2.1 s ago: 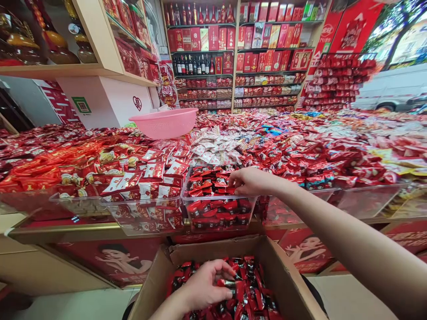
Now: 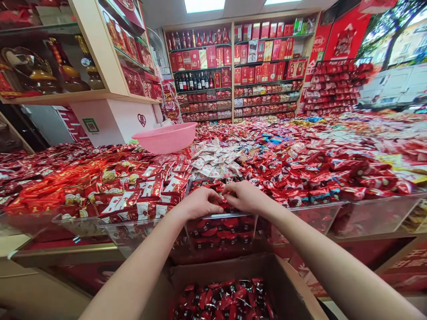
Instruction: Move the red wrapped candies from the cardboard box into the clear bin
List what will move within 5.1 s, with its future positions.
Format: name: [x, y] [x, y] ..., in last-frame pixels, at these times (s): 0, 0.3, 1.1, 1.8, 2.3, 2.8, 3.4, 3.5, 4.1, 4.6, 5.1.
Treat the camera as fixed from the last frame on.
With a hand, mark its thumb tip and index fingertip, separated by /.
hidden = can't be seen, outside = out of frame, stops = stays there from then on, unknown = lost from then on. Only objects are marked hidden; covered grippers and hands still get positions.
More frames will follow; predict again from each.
red wrapped candy: hidden hidden hidden hidden [230, 306] [236, 214] [219, 191] [219, 193] [217, 200] [215, 199] hidden
left hand: [223, 212]/[223, 208] [222, 209]/[223, 208] [223, 204]/[227, 203] [222, 197]/[218, 204] [229, 202]/[232, 204] [229, 204]/[234, 201] [222, 197]/[224, 178] [224, 196]/[226, 183] [210, 199]/[219, 192] [213, 207]/[221, 202] [219, 209]/[222, 208]
right hand: [227, 197]/[222, 199] [225, 198]/[224, 202] [226, 293]/[223, 289] outside [237, 299]/[225, 305] [245, 211]/[244, 206] [228, 185]/[214, 188] [226, 183]/[215, 187] [222, 212]/[228, 218] [212, 216]/[222, 223] [217, 220]/[228, 224]

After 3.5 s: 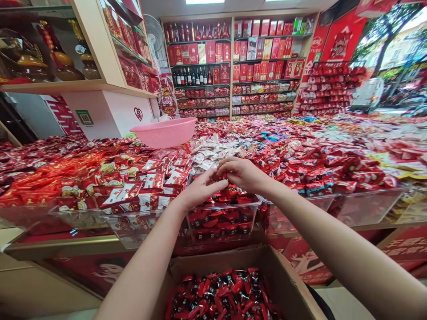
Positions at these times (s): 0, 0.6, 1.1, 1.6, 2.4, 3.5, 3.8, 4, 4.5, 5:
left hand: [226, 185]/[228, 174] [211, 190]/[220, 183] [214, 197]/[221, 193] [220, 198]/[223, 198] [216, 195]/[216, 199] [222, 197]/[218, 201] [223, 195]/[218, 201] [221, 197]/[220, 201] [215, 201]/[223, 199] [217, 203]/[223, 204]
right hand: [228, 173]/[217, 178] [223, 201]/[229, 207] [215, 204]/[223, 212] [220, 207]/[229, 212] [218, 205]/[230, 219] [212, 211]/[225, 221] [213, 212]/[222, 223] [215, 200]/[227, 211] [221, 192]/[232, 207] [238, 219]/[233, 217]

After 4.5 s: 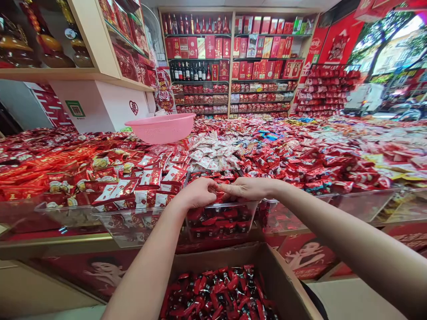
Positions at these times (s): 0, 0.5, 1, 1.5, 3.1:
left hand: [215, 199]/[222, 197] [217, 201]/[223, 202] [223, 201]/[219, 210] [225, 197]/[222, 206] [203, 317]/[204, 308]
right hand: [221, 189]/[232, 205] [238, 217]/[233, 215] [236, 219]/[230, 214] [224, 203]/[232, 205] [236, 304]/[227, 305]

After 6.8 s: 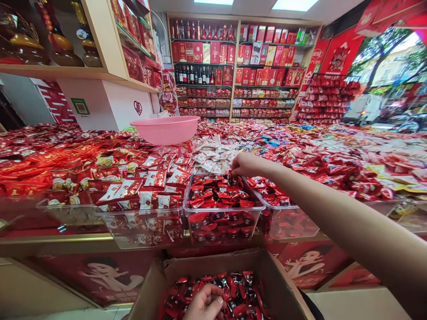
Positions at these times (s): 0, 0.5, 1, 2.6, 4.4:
left hand: [224, 296]/[222, 297] [224, 296]/[222, 297] [225, 296]/[222, 296] [224, 296]/[222, 296] [219, 280]/[215, 273]
right hand: [234, 174]/[234, 174] [239, 165]/[233, 163] [244, 183]/[241, 183] [218, 190]/[215, 190] [225, 283]/[228, 286]

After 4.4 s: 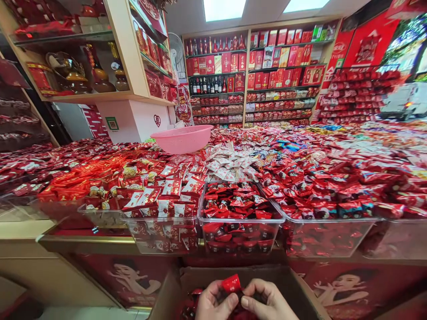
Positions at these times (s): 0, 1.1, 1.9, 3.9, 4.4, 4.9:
red wrapped candy: [232, 285] [229, 196] hidden hidden hidden hidden
left hand: [235, 296]/[231, 286] [215, 308]/[215, 304] [214, 313]/[216, 309] outside/[219, 317] [206, 285]/[210, 281] unknown
right hand: [242, 300]/[245, 304] [229, 201]/[229, 200] [238, 198]/[235, 196] [233, 230]/[241, 235] outside outside/[241, 302]

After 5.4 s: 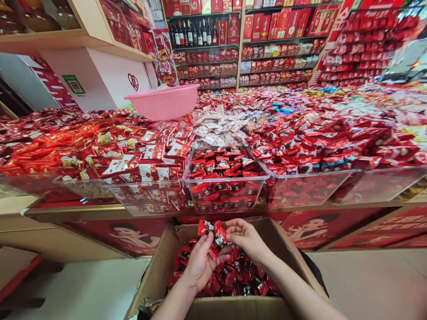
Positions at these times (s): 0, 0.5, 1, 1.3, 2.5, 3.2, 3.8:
red wrapped candy: [213, 231] [217, 231] [215, 236] [223, 234] [192, 162] hidden hidden
left hand: [214, 234]/[216, 234] [218, 238]/[221, 239] [221, 239]/[221, 236] [213, 242]/[218, 236] [223, 252]/[226, 249] [226, 253]/[229, 252] [226, 256]/[231, 253]
right hand: [227, 236]/[228, 226] [234, 231]/[229, 229] [223, 241]/[226, 241] [230, 236]/[230, 236] [194, 169]/[200, 168] [224, 166]/[228, 166] [232, 159]/[231, 162]

